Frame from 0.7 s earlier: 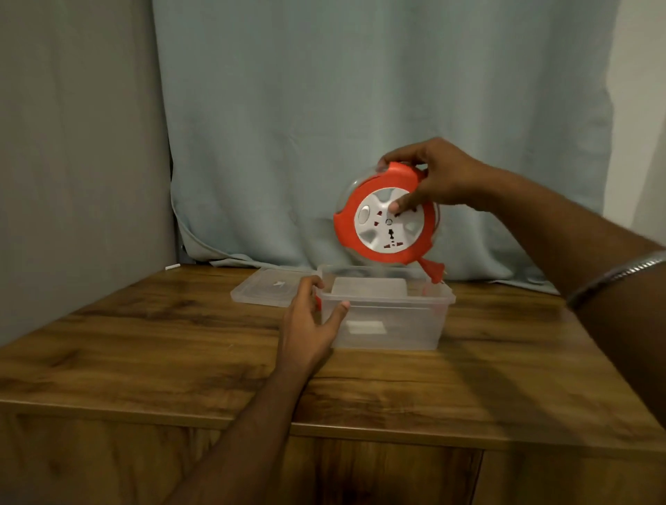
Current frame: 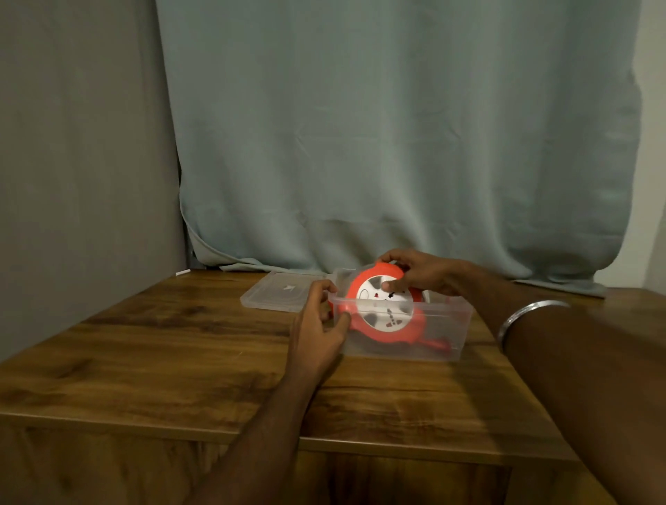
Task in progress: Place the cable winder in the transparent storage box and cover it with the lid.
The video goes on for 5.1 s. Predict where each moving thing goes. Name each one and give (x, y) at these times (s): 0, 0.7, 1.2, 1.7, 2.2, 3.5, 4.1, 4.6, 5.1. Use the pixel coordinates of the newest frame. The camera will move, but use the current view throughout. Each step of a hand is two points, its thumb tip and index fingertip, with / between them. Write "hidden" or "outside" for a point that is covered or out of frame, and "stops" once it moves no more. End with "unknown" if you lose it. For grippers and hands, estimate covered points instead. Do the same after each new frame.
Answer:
red and white cable winder: (384, 303) (386, 318) stops
transparent plastic lid: (285, 292) (285, 292) (288, 290) (285, 287) (376, 197) (397, 289) (403, 293) stops
left hand: (352, 309)/(341, 286) (352, 311)/(342, 289) (302, 314)/(303, 293) (304, 282)/(303, 277) (294, 213)/(300, 205) (372, 276)/(345, 267) (379, 279)/(348, 265) (331, 278)/(314, 242) (335, 290)/(351, 297)
right hand: (386, 292)/(380, 269) (459, 274)/(465, 275) (466, 287)/(465, 281) (466, 296)/(466, 279) (480, 287)/(472, 276) (473, 291)/(470, 301) (431, 277)/(428, 266) (451, 262)/(441, 254) (448, 295)/(454, 303)

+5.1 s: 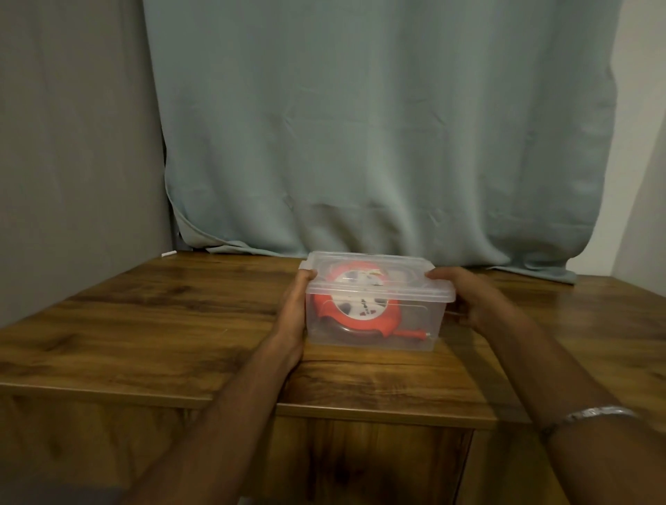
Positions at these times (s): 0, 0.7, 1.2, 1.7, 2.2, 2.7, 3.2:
red and white cable winder: (358, 299) (358, 299) (358, 299) (358, 299) (358, 299) (357, 277) (352, 253)
transparent storage box: (376, 306) (376, 306) (376, 306) (376, 306) (374, 305) (369, 283) (359, 256)
transparent plastic lid: (377, 274) (377, 274) (377, 274) (377, 274) (378, 274) (370, 256) (360, 235)
left hand: (318, 270)/(334, 277) (319, 281)/(313, 274) (329, 278)/(323, 286) (317, 268)/(303, 270) (321, 254)/(310, 252) (322, 282)/(324, 265) (324, 269)/(326, 234)
right hand: (426, 277)/(431, 285) (429, 269)/(443, 278) (429, 270)/(442, 278) (427, 271)/(439, 278) (439, 260)/(441, 269) (423, 288)/(414, 268) (396, 276)/(394, 241)

